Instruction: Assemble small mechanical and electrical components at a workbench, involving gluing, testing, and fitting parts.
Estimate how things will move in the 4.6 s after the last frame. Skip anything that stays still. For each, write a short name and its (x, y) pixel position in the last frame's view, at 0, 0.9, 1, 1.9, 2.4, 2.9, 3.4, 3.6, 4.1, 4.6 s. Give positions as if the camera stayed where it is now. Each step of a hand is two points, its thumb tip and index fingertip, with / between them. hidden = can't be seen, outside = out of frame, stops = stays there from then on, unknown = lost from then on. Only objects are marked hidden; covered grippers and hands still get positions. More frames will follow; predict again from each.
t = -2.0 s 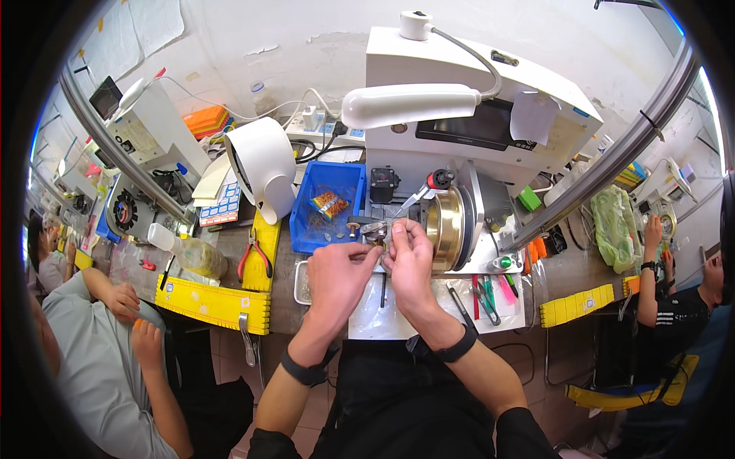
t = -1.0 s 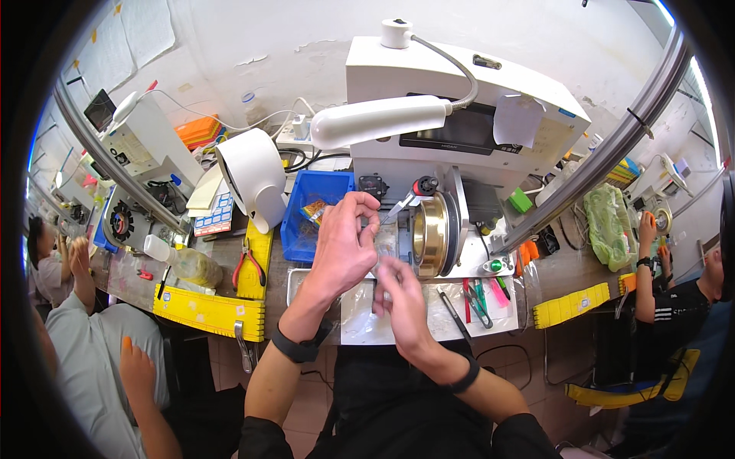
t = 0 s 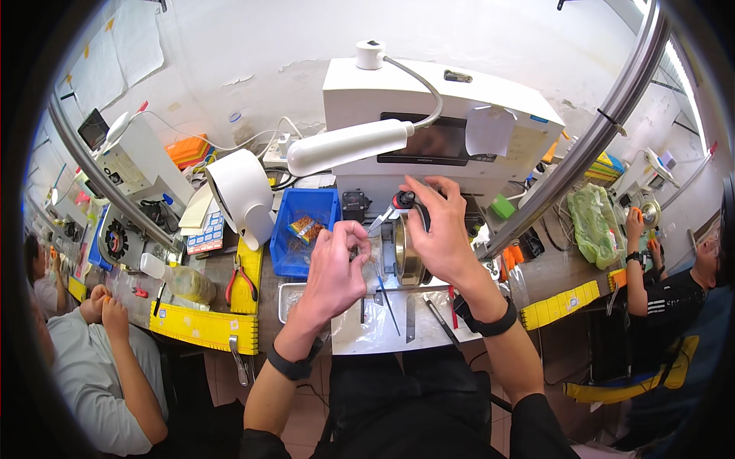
white glue bottle with blue tip: hidden hidden hidden (604, 148) (584, 272) (458, 285) (449, 289) (444, 287) (448, 286) (431, 288)
left hand: (356, 256)/(358, 232) (356, 290)/(335, 280) (355, 289)/(335, 279) (350, 291)/(330, 281) (354, 291)/(334, 282) (371, 294)/(347, 286) (369, 294)/(347, 285) (373, 293)/(346, 284) (371, 294)/(344, 285) (344, 296)/(335, 282)
right hand: (413, 215)/(414, 182) (599, 226)/(606, 218) (602, 208)/(608, 204) (588, 144)/(593, 157) (611, 260)/(573, 255) (462, 280)/(442, 274) (452, 287)/(437, 273) (454, 281)/(433, 271) (452, 280)/(434, 277) (431, 284)/(416, 281)

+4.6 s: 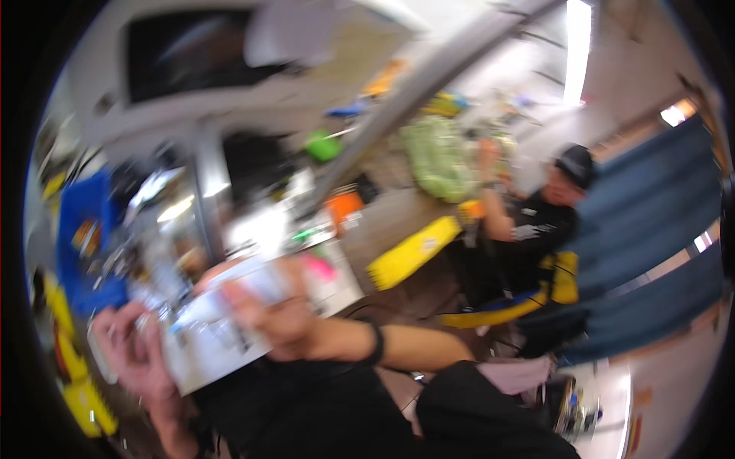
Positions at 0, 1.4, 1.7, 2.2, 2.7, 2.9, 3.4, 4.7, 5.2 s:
white glue bottle with blue tip: (235, 294) (187, 342) (178, 339) (172, 348) (181, 361) (173, 357) (172, 359) (177, 361) (181, 351)
metal thread snips: (306, 295) (306, 295) (306, 295) (306, 295) (306, 295) (305, 294) (302, 293) (283, 301) (259, 310)
left hand: (149, 323)/(131, 310) (142, 303)/(117, 299) (146, 304)/(120, 298) (142, 304)/(122, 304) (139, 305)/(118, 306) (143, 307)/(121, 310) (144, 309)/(121, 315) (149, 313)/(124, 320) (153, 307)/(128, 313)
right hand: (232, 291)/(213, 286) (215, 372)/(235, 350) (209, 363)/(216, 344) (199, 375)/(208, 358) (231, 374)/(227, 355) (286, 339)/(281, 327) (315, 304)/(316, 291) (295, 316)/(296, 299) (286, 285)/(295, 275)

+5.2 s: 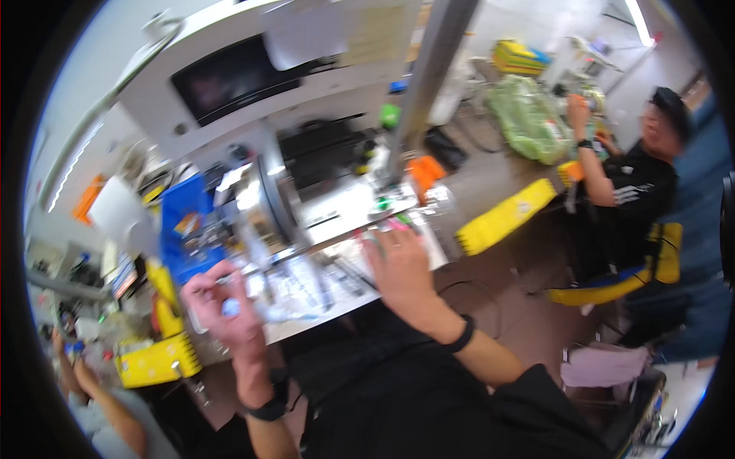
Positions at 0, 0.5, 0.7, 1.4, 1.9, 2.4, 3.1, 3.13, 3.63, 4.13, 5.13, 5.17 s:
white glue bottle with blue tip: (255, 310) (243, 315) (248, 309) (241, 306) (235, 303) (254, 315) (255, 314) (255, 313) (250, 317) stops
green lighter: (368, 241) (365, 237) (377, 250) (374, 284) (371, 307) (354, 323) (346, 322) (347, 322) (383, 244) stops
pink lighter: (397, 233) (397, 233) (397, 233) (397, 233) (397, 233) (397, 233) (397, 233) (397, 233) (388, 230) (380, 227) (402, 234) (400, 244)
left hand: (233, 276)/(210, 280) (218, 279)/(205, 284) (220, 273)/(206, 279) (239, 272)/(220, 274) (239, 269)/(215, 278) (232, 274)/(205, 285) (231, 273)/(204, 285) (232, 273)/(205, 285) (226, 277)/(203, 290) (215, 285)/(203, 293) (212, 279)/(201, 291) (210, 280)/(200, 293)
right hand: (360, 253)/(370, 244) (362, 248)/(371, 233) (366, 253)/(377, 233) (350, 277)/(343, 296) (374, 280)/(369, 313) (359, 299)/(356, 334) (351, 298)/(347, 331) (351, 298)/(347, 331) (380, 235)/(390, 227) (378, 235)/(391, 229) (396, 236)/(399, 231) (395, 244)/(395, 239)

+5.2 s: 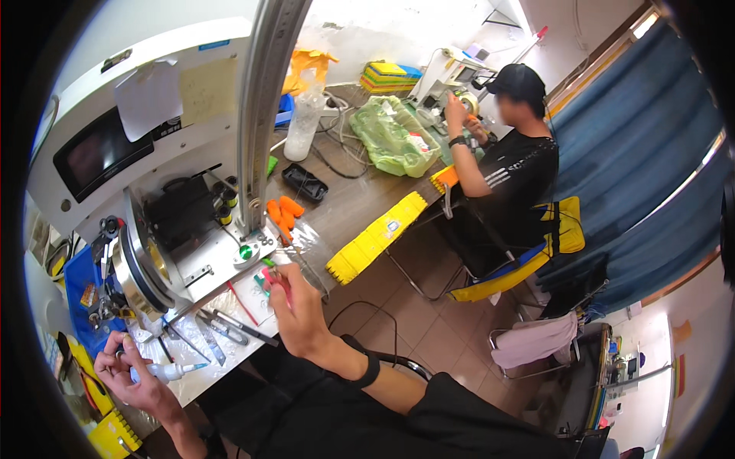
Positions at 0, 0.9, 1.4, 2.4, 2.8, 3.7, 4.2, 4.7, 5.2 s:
white glue bottle with blue tip: (161, 372) (167, 367) (166, 368) (164, 370) (163, 371) (167, 367) (163, 361) (212, 325) (196, 313)
pink lighter: (277, 283) (262, 357) (263, 356) (266, 355) (266, 356) (262, 284) stops
tiny wire-wound pin: hidden (135, 325) (135, 327) (133, 331) (133, 333) hidden hidden hidden (151, 335)
left hand: (124, 342)/(118, 355) (138, 331)/(120, 350) (136, 334)/(121, 351) unknown
right hand: (273, 285)/(273, 280) (246, 336)/(246, 361) unknown

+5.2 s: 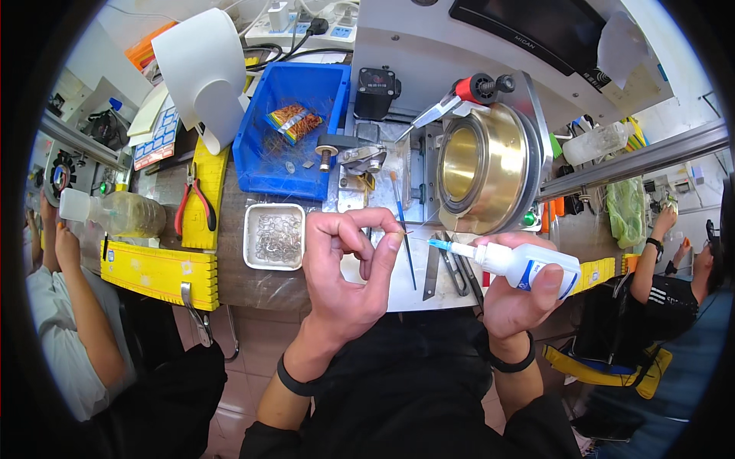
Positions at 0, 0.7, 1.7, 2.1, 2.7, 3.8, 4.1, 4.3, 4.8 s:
white glue bottle with blue tip: (526, 266) (532, 261) (535, 257) (540, 256) (546, 257) (662, 128) (655, 108) (654, 106) (637, 113)
right hand: (555, 274)/(506, 235) (565, 265)/(512, 231) (567, 259)/(536, 229) (577, 258)/(534, 223) (596, 259)/(528, 226) (660, 117)/(650, 140) (653, 104)/(647, 121) (650, 101)/(646, 120) (633, 108)/(632, 123)

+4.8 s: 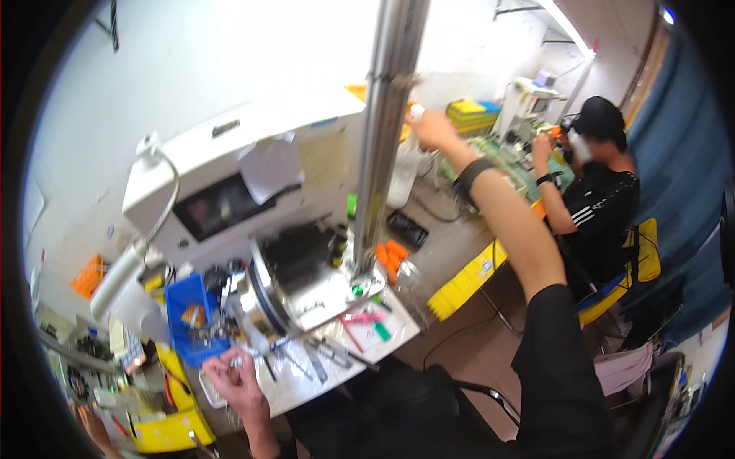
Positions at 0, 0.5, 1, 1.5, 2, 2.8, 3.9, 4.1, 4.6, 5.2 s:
black utility knife: (350, 355) (350, 355) (342, 344) (330, 380) (278, 368) (283, 370) (343, 348) stops
tiny wire-wound pin: hidden (257, 351) (256, 350) (254, 354) (254, 354) (253, 354) (242, 338) (250, 314) (287, 339) (347, 371)
left hand: (246, 358)/(226, 363) (252, 355)/(229, 363) (253, 354)/(230, 363) (255, 357)/(231, 365) (258, 358)/(231, 367) (257, 359)/(231, 368) (241, 343)/(217, 350) (246, 319)/(226, 313) (237, 312)/(220, 301) (338, 371)/(310, 359)
right hand: (406, 116)/(421, 124) (377, 358)/(374, 351) (373, 355)/(356, 352) (354, 393)/(348, 373) (291, 376)/(274, 357) (293, 379)/(274, 367) (355, 320)/(336, 311) (308, 292)/(301, 281) (314, 291)/(312, 290) (362, 384)/(351, 378)

